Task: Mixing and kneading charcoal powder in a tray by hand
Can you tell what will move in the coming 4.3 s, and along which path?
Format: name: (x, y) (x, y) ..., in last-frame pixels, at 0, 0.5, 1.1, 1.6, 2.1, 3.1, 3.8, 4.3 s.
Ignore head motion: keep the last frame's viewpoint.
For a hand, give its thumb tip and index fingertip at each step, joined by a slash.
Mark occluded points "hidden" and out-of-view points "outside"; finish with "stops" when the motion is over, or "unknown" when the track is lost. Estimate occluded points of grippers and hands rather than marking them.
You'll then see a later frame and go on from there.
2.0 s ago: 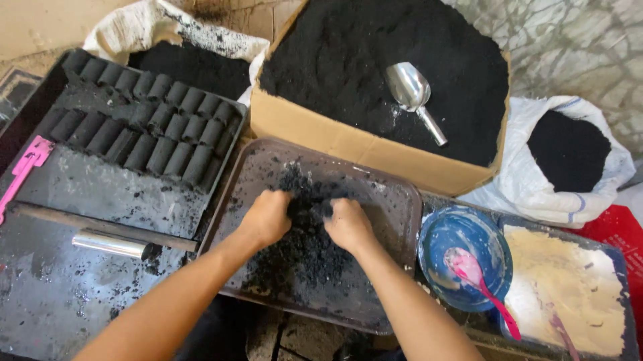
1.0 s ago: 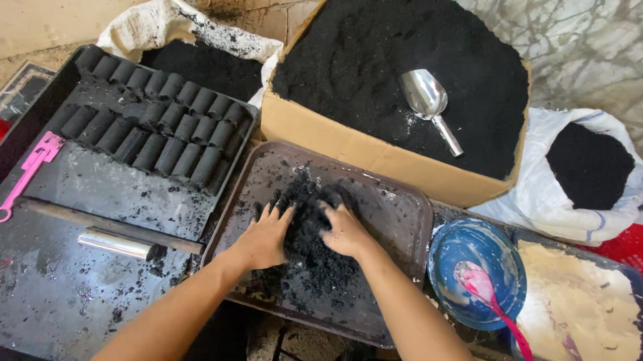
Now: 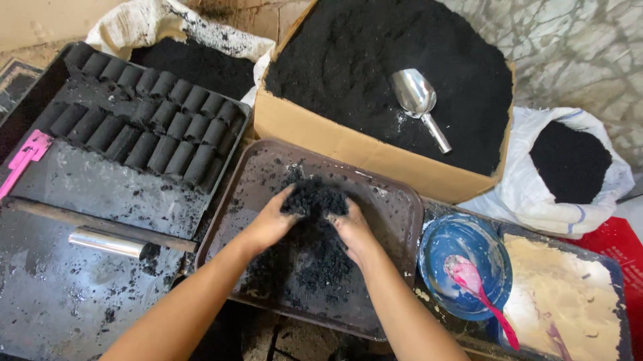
damp black charcoal mixture: (313, 213) (313, 229) (310, 233) (309, 235) (308, 233) (313, 235) (314, 236) (314, 231)
left hand: (302, 215)/(298, 191) (295, 217)/(300, 203) (293, 208)/(292, 210) (301, 197)/(299, 198) (299, 208)/(296, 199) (300, 223)/(306, 219) (286, 247)/(311, 220) (272, 235)/(281, 215)
right hand: (336, 220)/(342, 202) (327, 220)/(337, 208) (327, 208)/(336, 212) (314, 230)/(317, 213) (319, 232)/(318, 229) (331, 230)/(334, 225) (342, 249)/(342, 237) (355, 247)/(353, 244)

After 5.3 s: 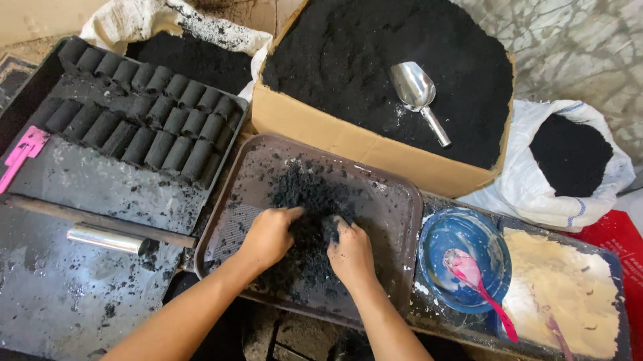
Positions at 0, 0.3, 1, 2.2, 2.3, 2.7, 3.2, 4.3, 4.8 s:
damp black charcoal mixture: (311, 226) (312, 220) (313, 213) (311, 218) (312, 218) (314, 228) (302, 232) (284, 235) (302, 233)
handful of dry charcoal powder: hidden hidden hidden (380, 98) (382, 100) (341, 176) hidden hidden hidden
left hand: (283, 230)/(303, 216) (291, 239)/(300, 224) (290, 245)/(298, 210) (287, 247)/(299, 207) (287, 244)/(299, 206) (278, 251)/(297, 212) (277, 248)/(287, 217) (248, 248)/(249, 214) (271, 275)/(274, 227)
right hand: (335, 237)/(335, 217) (333, 236)/(333, 221) (350, 100)/(370, 96) (369, 85)/(393, 80) (365, 85)/(384, 83) (339, 177)/(356, 168) (323, 227)/(322, 219) (313, 258)/(307, 254) (308, 216)/(307, 191)

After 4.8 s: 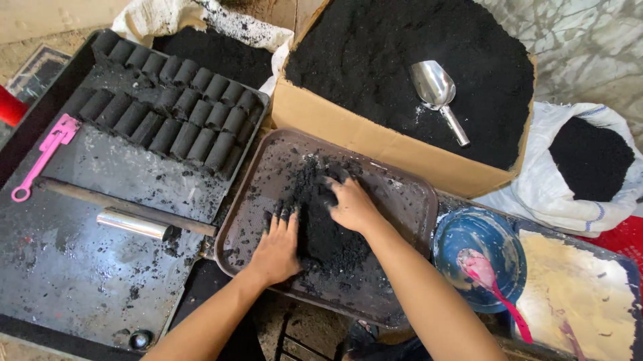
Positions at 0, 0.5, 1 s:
left hand: (290, 262)/(294, 215) (297, 249)/(309, 206) (301, 213)/(316, 190)
right hand: (328, 206)/(328, 183) (345, 253)/(334, 222) (346, 216)/(340, 191)

